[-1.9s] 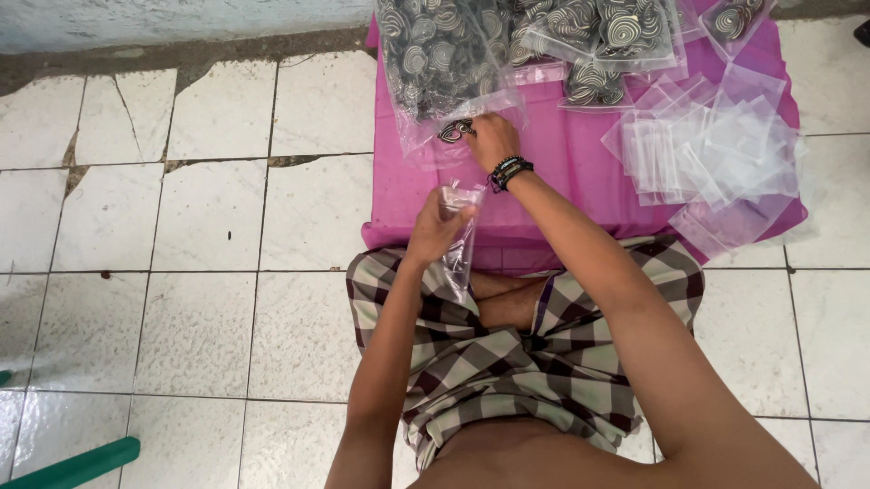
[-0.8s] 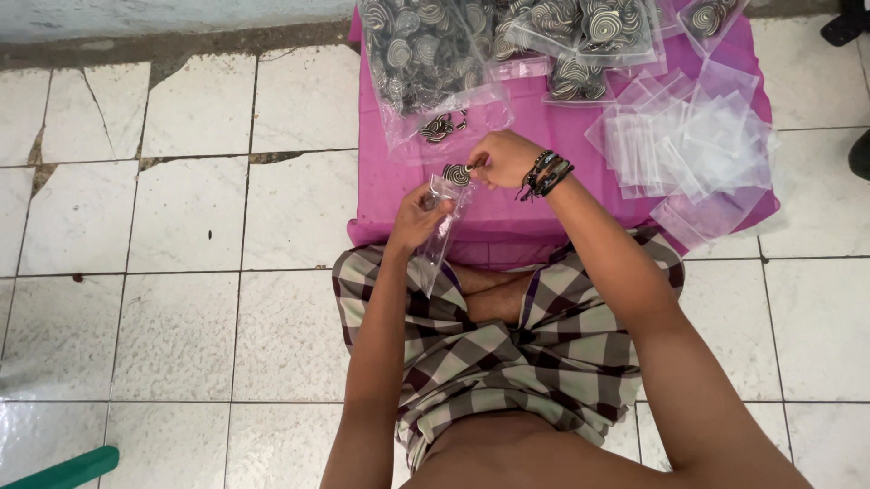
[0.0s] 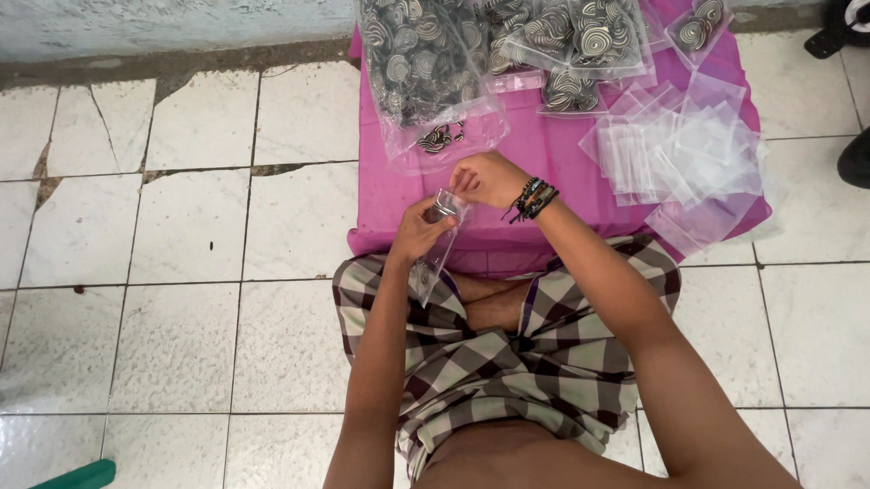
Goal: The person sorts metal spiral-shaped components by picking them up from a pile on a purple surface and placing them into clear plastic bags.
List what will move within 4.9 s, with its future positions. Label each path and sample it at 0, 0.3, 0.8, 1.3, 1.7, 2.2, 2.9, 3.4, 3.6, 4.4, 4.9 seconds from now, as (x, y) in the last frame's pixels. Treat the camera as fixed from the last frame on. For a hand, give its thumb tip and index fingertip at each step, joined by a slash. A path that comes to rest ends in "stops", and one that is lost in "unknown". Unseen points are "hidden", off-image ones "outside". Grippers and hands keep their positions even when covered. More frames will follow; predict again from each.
striped spiral disc: (439, 211) (425, 258) (420, 260) (420, 261) (424, 262) (424, 260) hidden hidden hidden hidden hidden
striped spiral disc: (434, 140) (434, 140) (436, 144) (437, 147) (437, 148) (435, 149) (448, 182) hidden hidden hidden hidden
left hand: (466, 221)/(460, 203) (464, 219)/(458, 196) (467, 220)/(460, 201) (465, 215)/(458, 201) (462, 210)/(455, 204) (458, 204)/(446, 201) (446, 195)/(446, 195) (451, 202)/(446, 192) (452, 203)/(450, 191) (455, 210)/(452, 194) (460, 211)/(450, 194)
right hand: (460, 197)/(451, 185) (453, 161)/(454, 154) (438, 156)/(440, 160) (435, 149)/(437, 144) (436, 151)/(440, 149) (435, 146)/(440, 150) (437, 171)/(437, 168) (444, 153)/(444, 150) (445, 143)/(457, 144) (410, 141)/(408, 160) (439, 156)/(440, 159)

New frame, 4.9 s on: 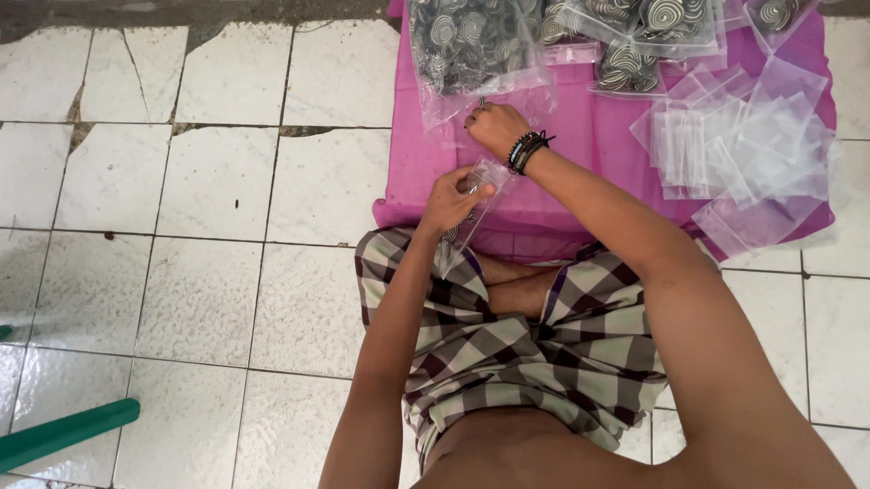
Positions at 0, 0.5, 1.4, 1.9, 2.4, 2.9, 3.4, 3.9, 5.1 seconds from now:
small clear zip bag: (468, 217) (469, 213) (490, 217) (479, 224) (493, 224) (486, 206) (490, 173) (468, 155) (464, 158)
striped spiral disc: (472, 121) (497, 124) hidden hidden hidden hidden hidden hidden hidden
left hand: (497, 187)/(487, 168) (498, 181)/(490, 165) (509, 186)/(497, 158) outside outside (593, 274)/(606, 190) (478, 188)/(461, 143) (475, 175)/(433, 147) (475, 174)/(431, 155)
right hand: (477, 127)/(478, 130) (492, 114)/(494, 111) (511, 209)/(495, 184) (515, 211)/(492, 186) (539, 215)/(510, 182) (566, 210)/(555, 178) (524, 164)/(521, 139) (505, 110)/(503, 104) (513, 110)/(525, 93)

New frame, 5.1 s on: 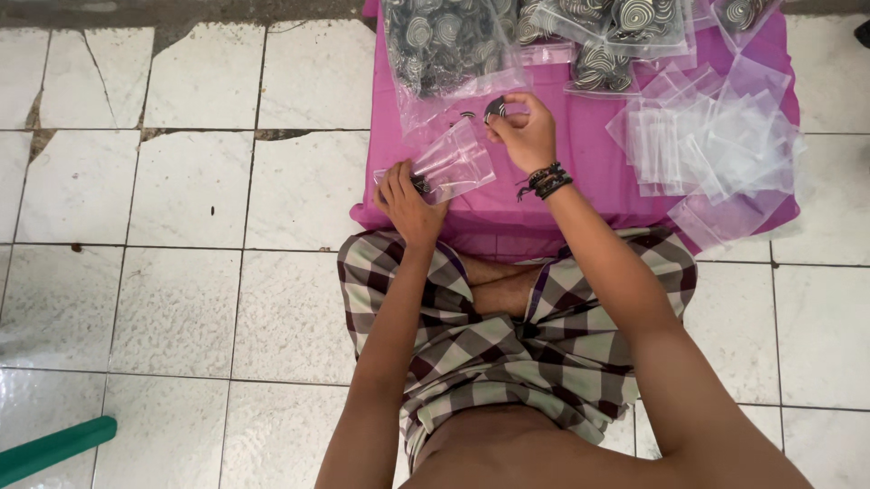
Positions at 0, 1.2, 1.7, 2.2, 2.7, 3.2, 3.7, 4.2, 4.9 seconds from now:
striped spiral disc: (496, 109) (432, 175) (432, 178) hidden hidden hidden hidden hidden hidden
bunch of spiral discs: hidden hidden hidden hidden hidden hidden (487, 100) (493, 120) (489, 147)
right hand: (489, 118)/(500, 101) (477, 113)/(457, 114) (481, 147)/(468, 129) (475, 92)/(472, 23) (466, 76)/(453, 65) (462, 90)/(468, 85) (472, 107)/(488, 108) (486, 122)/(490, 104) (475, 154)/(472, 139)

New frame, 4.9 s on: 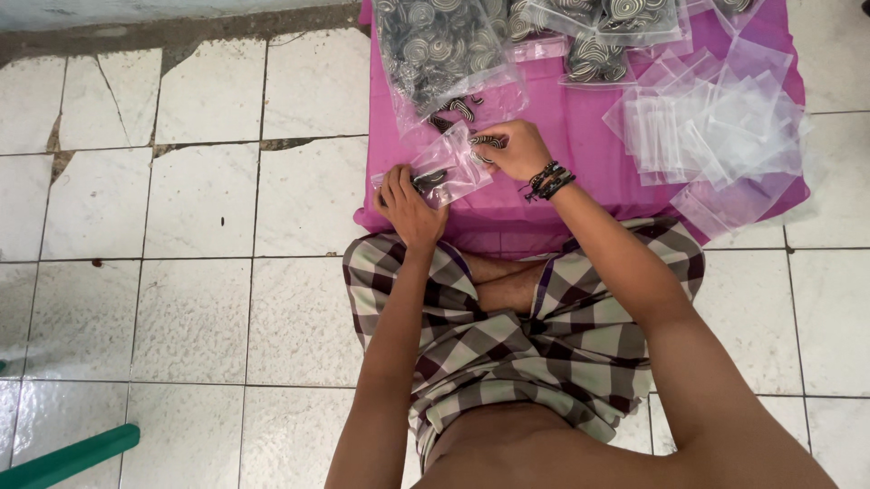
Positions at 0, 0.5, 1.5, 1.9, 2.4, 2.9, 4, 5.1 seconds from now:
small clear zip bag: (440, 168) (444, 172) (441, 170) (439, 169) (438, 170) (440, 171) (460, 147) (445, 157)
bunch of spiral discs: (487, 145) (480, 161) (464, 172) (463, 171) (462, 172) hidden hidden hidden
striped spiral disc: (459, 109) (459, 109) (460, 108) (458, 111) (476, 123) (474, 159) hidden hidden
left hand: (444, 184)/(408, 168) (447, 185)/(409, 169) (445, 186)/(409, 168) (442, 188)/(409, 169) (438, 190)/(408, 169) (439, 188)/(410, 169) (485, 179)/(440, 139) (471, 183)/(417, 153)
right hand: (473, 153)/(470, 138) (474, 162)/(471, 142) (473, 134)/(461, 104) (466, 123)/(451, 115) (475, 136)/(481, 115) (480, 167)/(480, 149) (501, 158)/(471, 163) (464, 115)/(466, 123)

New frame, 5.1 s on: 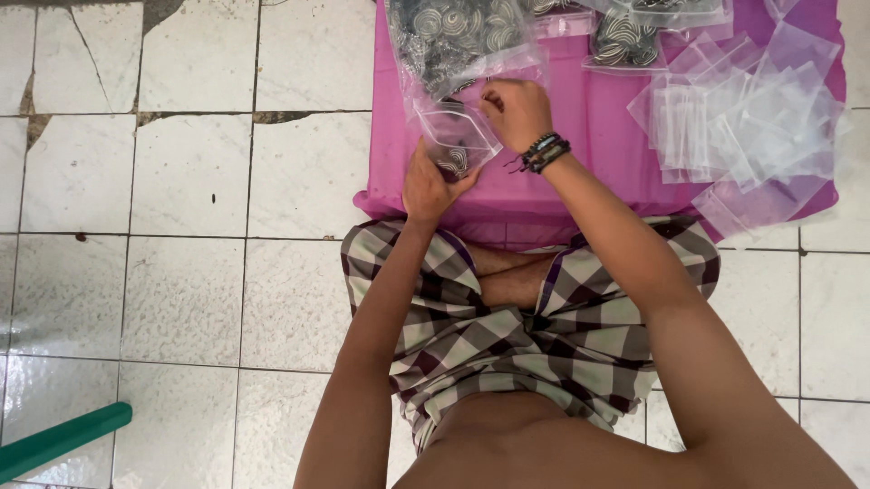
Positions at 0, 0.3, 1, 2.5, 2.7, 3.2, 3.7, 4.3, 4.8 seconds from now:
dark spiral disc: (452, 107) (452, 107) (452, 107) (452, 107) (452, 107) (452, 107) (453, 107) (491, 75) (451, 153)
right hand: (478, 98)/(480, 107) (469, 97)/(474, 84) (492, 89)/(498, 96) (459, 94)/(470, 89) (482, 100)/(483, 95) (480, 95)/(477, 73) (444, 123)/(451, 108) (492, 96)/(491, 66) (500, 78)/(498, 101)

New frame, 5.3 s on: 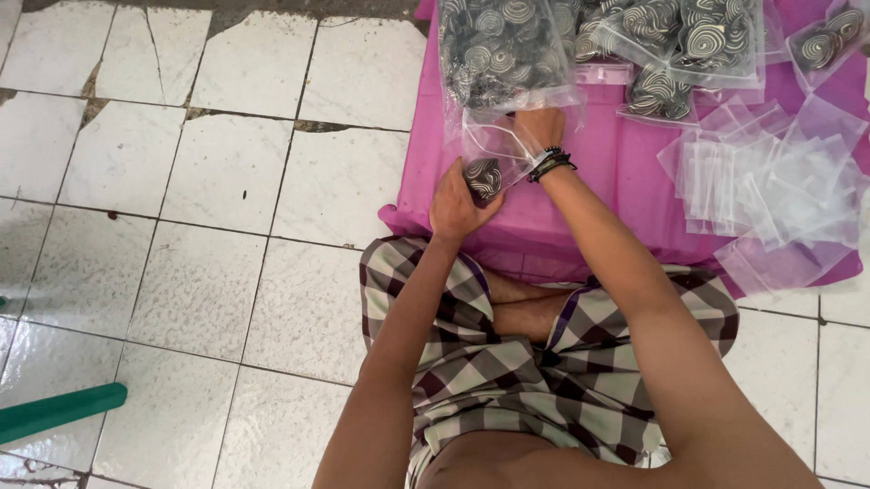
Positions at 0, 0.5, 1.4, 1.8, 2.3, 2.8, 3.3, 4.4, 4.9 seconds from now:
striped spiral disc: hidden (540, 127) (483, 156) hidden hidden hidden hidden hidden hidden
striped spiral disc: hidden hidden hidden hidden (544, 129) (531, 116) hidden hidden hidden
bunch of spiral discs: hidden hidden hidden hidden hidden hidden (534, 118) (547, 124) (569, 96)
right hand: (505, 122)/(522, 120) (545, 126)/(542, 104) (531, 131)/(529, 118) (529, 113)/(539, 75) (524, 135)/(523, 125) (506, 130)/(516, 104) (521, 126)/(538, 102) (542, 138)/(543, 137) (559, 98)/(574, 139)

